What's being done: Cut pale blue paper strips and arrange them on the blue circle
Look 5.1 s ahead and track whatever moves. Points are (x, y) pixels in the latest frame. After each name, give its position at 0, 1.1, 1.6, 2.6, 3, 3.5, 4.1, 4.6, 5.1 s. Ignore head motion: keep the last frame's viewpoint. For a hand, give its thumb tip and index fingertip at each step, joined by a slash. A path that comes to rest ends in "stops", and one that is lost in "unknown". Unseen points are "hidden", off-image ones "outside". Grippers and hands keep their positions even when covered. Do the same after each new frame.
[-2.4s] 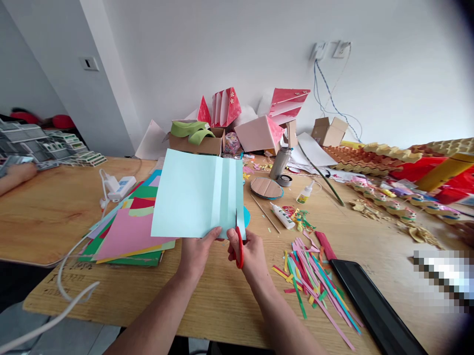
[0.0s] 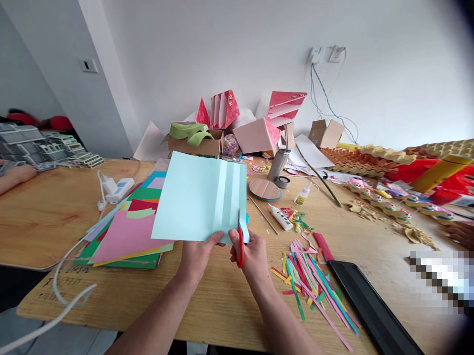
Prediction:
pale blue paper sheet: (202, 199) (203, 200) (205, 201) (206, 202) (206, 202) (207, 202) (209, 204) stops
red-handled scissors: (241, 236) (242, 235) (245, 234) (245, 233) (245, 233) (248, 233) stops
left hand: (224, 230)/(218, 226) (223, 231)/(219, 229) (227, 234)/(220, 226) (227, 235)/(222, 229) (229, 234)/(223, 231) (228, 235)/(223, 229) (229, 239)/(223, 228) (230, 239)/(225, 235) (230, 238)/(225, 233)
right hand: (226, 229)/(232, 243) (227, 228)/(233, 241) (231, 227)/(234, 240) (234, 225)/(237, 240) (232, 226)/(237, 239) (235, 225)/(238, 240) (237, 225)/(242, 241) (237, 225)/(245, 242) (238, 224)/(246, 243)

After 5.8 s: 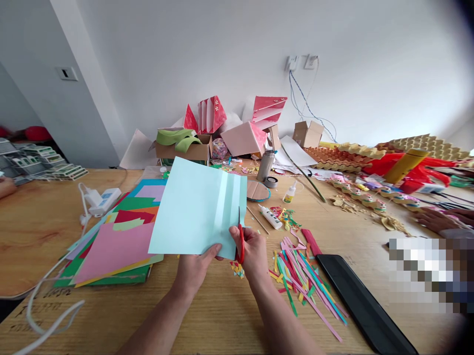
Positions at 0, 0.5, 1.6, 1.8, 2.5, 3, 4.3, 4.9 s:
pale blue paper sheet: (200, 210) (199, 211) (189, 219) (191, 219) stops
left hand: (220, 243)/(216, 238) (220, 242)/(216, 242) (213, 250)/(205, 244) (215, 251)/(209, 252) (217, 254)/(213, 263) stops

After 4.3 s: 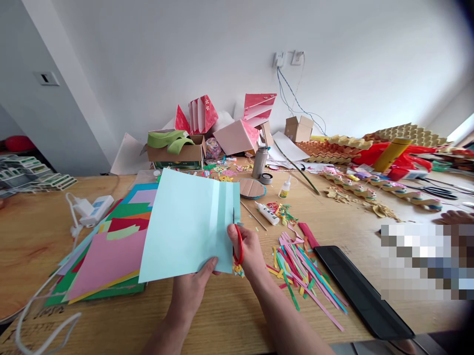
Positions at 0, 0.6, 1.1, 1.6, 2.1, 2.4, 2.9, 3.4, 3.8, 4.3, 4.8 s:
left hand: (217, 256)/(213, 263) (216, 257)/(213, 264) (217, 257)/(213, 264) (218, 256)/(214, 265) (217, 257)/(214, 267) (217, 257)/(214, 267) (219, 258)/(214, 268) (219, 259)/(214, 269) (219, 260)/(208, 252) (220, 260)/(209, 252) (219, 259)/(205, 246)
right hand: (226, 224)/(233, 244) (226, 224)/(231, 243) (224, 227)/(234, 244) (224, 226)/(233, 245) (224, 226)/(234, 245) (224, 226)/(235, 245) (228, 223)/(239, 242) (231, 222)/(241, 240) stops

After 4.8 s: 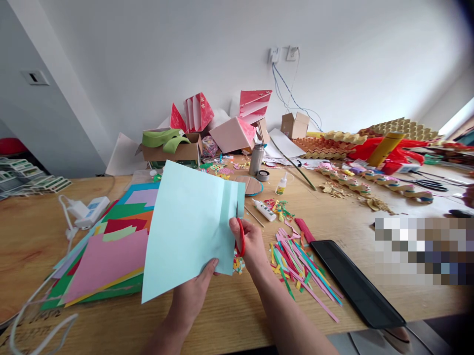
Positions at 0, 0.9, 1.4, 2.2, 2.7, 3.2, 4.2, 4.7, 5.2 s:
left hand: (216, 257)/(202, 244) (216, 257)/(206, 249) (217, 257)/(208, 254) (217, 258)/(210, 267) (217, 258)/(205, 248) (219, 261)/(214, 270) (219, 263)/(213, 273) stops

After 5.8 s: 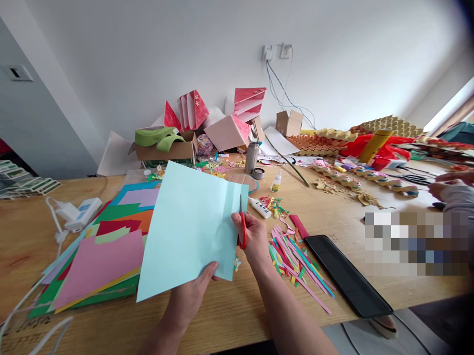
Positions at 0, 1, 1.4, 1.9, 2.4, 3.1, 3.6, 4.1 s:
right hand: (231, 212)/(240, 230) (235, 210)/(239, 228) (237, 210)/(243, 227) (237, 209)/(243, 228) (240, 208)/(244, 227) stops

